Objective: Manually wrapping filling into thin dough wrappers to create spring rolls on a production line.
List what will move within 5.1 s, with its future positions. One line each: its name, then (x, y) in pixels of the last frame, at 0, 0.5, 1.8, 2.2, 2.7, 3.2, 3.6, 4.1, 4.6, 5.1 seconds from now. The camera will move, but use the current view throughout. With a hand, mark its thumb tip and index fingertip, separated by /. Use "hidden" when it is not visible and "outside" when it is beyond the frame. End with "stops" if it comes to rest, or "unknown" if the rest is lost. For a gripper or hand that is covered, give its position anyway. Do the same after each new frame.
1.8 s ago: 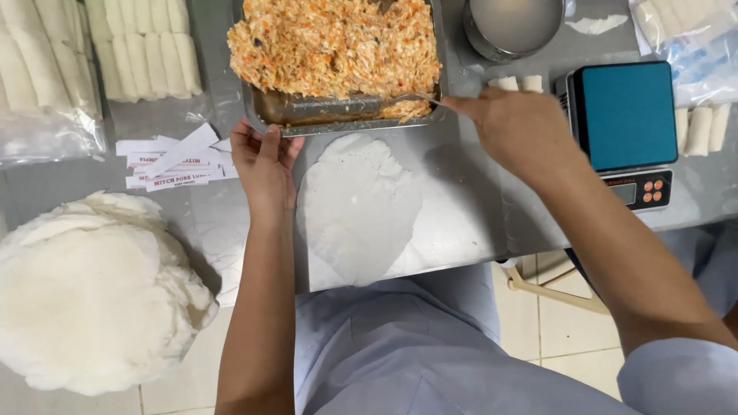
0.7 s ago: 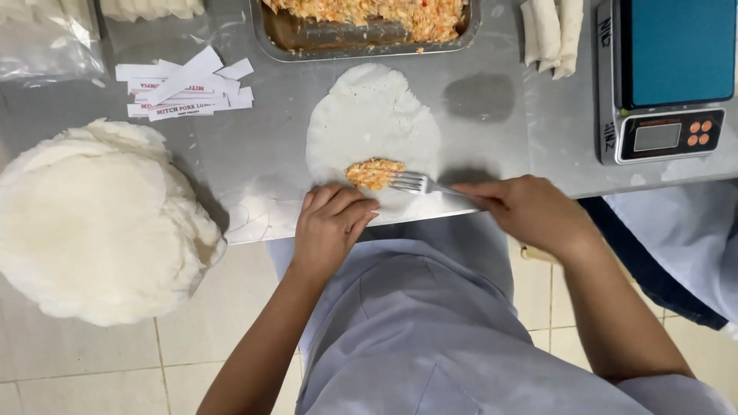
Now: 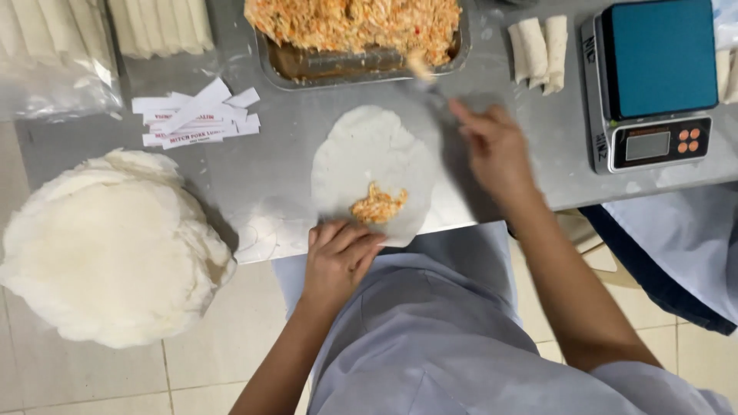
metal fork: (436, 95) (486, 74) stops
thin spring roll wrapper: (374, 175) (369, 148) (379, 144) (369, 144) (373, 181) (369, 182) (365, 171) (362, 156) (365, 137) (529, 58)
left hand: (379, 240)/(380, 235) (370, 184)/(367, 167) (375, 183)/(386, 159) (381, 194)/(386, 173) (375, 215)/(385, 204) (381, 210)/(378, 198) (372, 194)/(362, 185) (354, 162)/(351, 157) (361, 155)/(362, 132) (395, 171)/(393, 171)
right hand: (466, 126)/(451, 107) (379, 190)/(373, 182) (403, 182)/(400, 173) (456, 97)/(466, 55) (402, 215)/(369, 149) (385, 223)/(381, 184) (375, 196)/(371, 181) (384, 156)/(382, 150) (376, 152)/(368, 132) (528, 94)/(535, 85)

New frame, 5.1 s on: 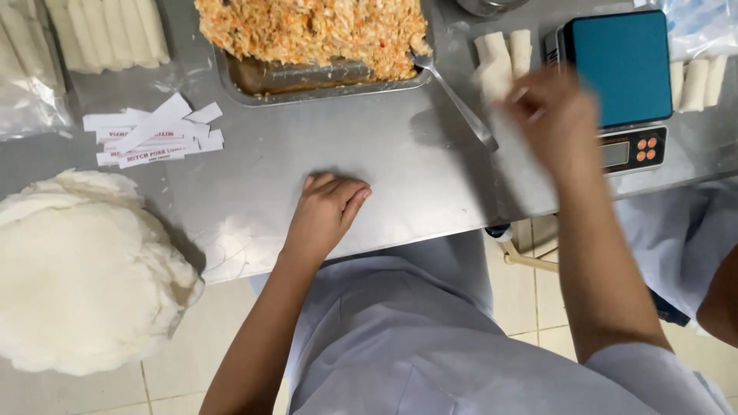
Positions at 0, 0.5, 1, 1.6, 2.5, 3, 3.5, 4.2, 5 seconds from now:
thin spring roll wrapper: (497, 83) (522, 53) stops
thin spring roll wrapper: hidden hidden hidden (338, 164) (350, 170) (357, 178) (379, 182) (401, 218) (420, 220)
large stack of round wrappers: (83, 271) (83, 271) (83, 271) (83, 271) (63, 249) (79, 242) stops
small bunch of wrappers: hidden hidden (99, 258) (338, 160) (351, 167) (359, 174) (350, 166) (357, 199) (382, 214)
left hand: (369, 195)/(367, 194) (207, 273)/(189, 269) (138, 260)/(94, 249) (246, 198)/(246, 197) (38, 310)/(8, 316) (281, 258)/(258, 254) (355, 214)/(356, 211) (356, 194)/(351, 187) (374, 211)/(390, 168)
right hand: (498, 116)/(504, 108) (547, 53)/(561, 21) (427, 214)/(416, 204) (431, 183)/(381, 183) (407, 200)/(406, 196) (408, 234)/(409, 189) (400, 220)/(402, 186) (407, 198)/(399, 180) (423, 169)/(404, 153)

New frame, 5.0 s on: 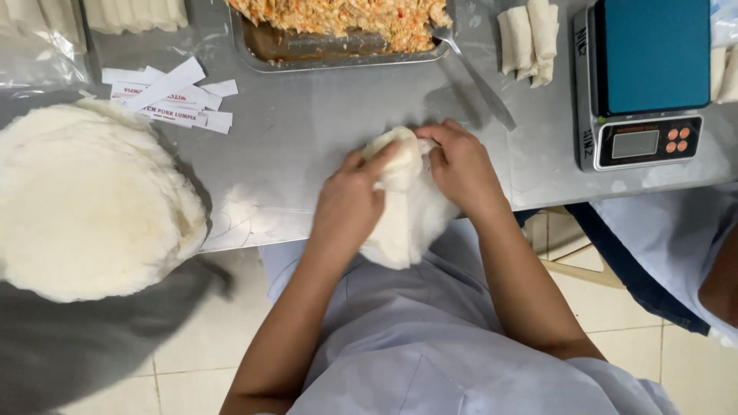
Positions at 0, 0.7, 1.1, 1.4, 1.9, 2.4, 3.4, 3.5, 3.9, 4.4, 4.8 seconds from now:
metal fork: (475, 75) (475, 75) (475, 75) (475, 75) (470, 52) (382, 27) (380, 105) (365, 145) (396, 164) (434, 106) (459, 68)
thin spring roll wrapper: (427, 202) (419, 183) (364, 182) (390, 158) (341, 132) (329, 143) stops
small bunch of wrappers: (389, 196) (378, 192) (217, 199) (89, 180) (107, 197) stops
left hand: (379, 187)/(398, 144) (348, 167)/(347, 179) (111, 198)/(134, 219) (127, 188)/(63, 175) (384, 154)/(376, 140) (260, 66)/(244, 52) (274, 131)/(255, 116) (326, 195)/(315, 180) (342, 205)/(337, 204) (340, 222)/(336, 223) (336, 169)/(332, 159)
right hand: (432, 147)/(414, 131) (407, 137)/(405, 136) (403, 125)/(404, 130) (443, 152)/(457, 126) (501, 89)/(484, 55) (435, 36)/(387, 13) (435, 118)/(391, 105) (409, 157)/(378, 144) (443, 170)/(418, 162) (483, 133)/(444, 115) (349, 177)/(338, 165)

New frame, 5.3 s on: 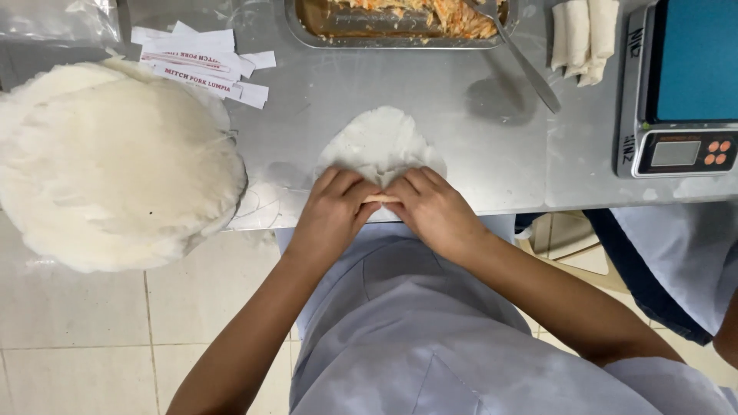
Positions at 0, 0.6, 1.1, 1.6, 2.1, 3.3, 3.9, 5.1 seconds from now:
thin spring roll wrapper: (379, 159) (387, 146) (387, 145) (383, 146) (385, 170) (386, 152) (412, 159) (552, 40)
left hand: (378, 200)/(373, 193) (374, 188)/(382, 188) (378, 180)/(393, 128) (380, 184)/(392, 169) (395, 209)/(396, 192) (375, 161)/(375, 151) (403, 171)/(396, 153) (216, 187)/(207, 198)
right hand: (392, 201)/(393, 191) (371, 184)/(358, 143) (392, 185)/(389, 161) (537, 1)/outside (391, 198)/(366, 143) (403, 161)/(400, 151) (410, 177)/(408, 147) (442, 216)/(431, 205)

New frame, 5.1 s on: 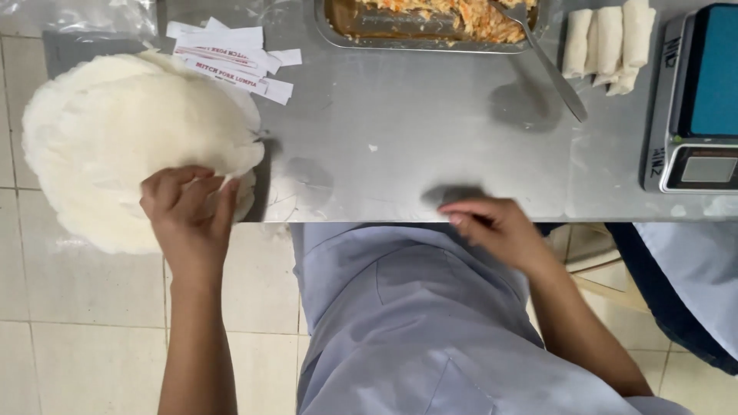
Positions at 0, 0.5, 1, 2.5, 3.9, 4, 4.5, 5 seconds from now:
thin spring roll wrapper: hidden (407, 153) (413, 151) (411, 157) (396, 174) (404, 180) (400, 176) (407, 178)
small bunch of wrappers: (161, 150) (407, 153) (411, 150) (408, 151) (379, 160) stops
left hand: (235, 179)/(225, 188) (461, 210)/(459, 208) (453, 192)/(458, 191) (425, 179)/(433, 185) (395, 179)/(397, 157) (387, 179)/(385, 157) (393, 177)/(397, 159) (393, 163)/(395, 165)
right hand: (454, 219)/(445, 208) (467, 196)/(463, 181) (452, 199)/(463, 166) (465, 212)/(463, 177) (418, 170)/(421, 151) (430, 156)/(435, 151) (416, 167)/(421, 165) (431, 152)/(425, 132)

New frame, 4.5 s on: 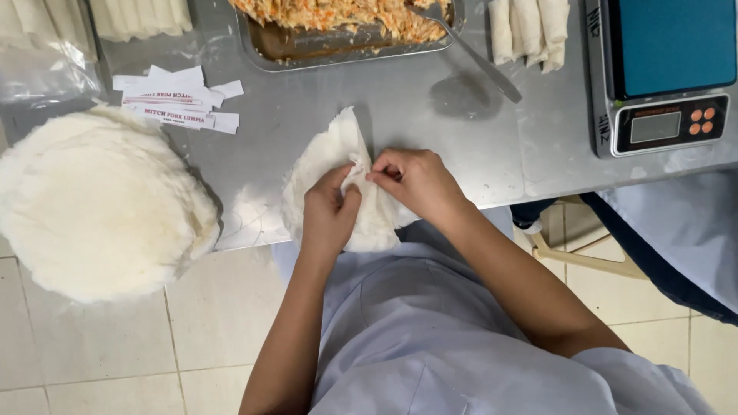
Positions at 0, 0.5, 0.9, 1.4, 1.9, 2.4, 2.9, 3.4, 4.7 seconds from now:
thin spring roll wrapper: (360, 190) (368, 191) (371, 193) (377, 189) (393, 199) (407, 192) (404, 210) (405, 211) (417, 178)
small bunch of wrappers: (331, 179) (332, 178) (333, 182) (344, 186) (366, 194) (352, 192) (358, 191) (355, 191) (170, 200)
left hand: (352, 192)/(355, 174) (352, 178)/(355, 180) (355, 179)/(356, 188) (342, 171)/(347, 162) (344, 188)/(355, 171) (314, 174)/(325, 171) (368, 187)/(357, 177) (369, 180)/(370, 172) (143, 199)/(53, 189)
right hand: (374, 179)/(378, 176) (386, 162)/(377, 144) (385, 165)/(366, 141) (393, 143)/(380, 143) (398, 153)/(391, 148) (422, 138)/(419, 144) (376, 182)/(385, 165) (383, 174)/(385, 151) (428, 129)/(420, 126)

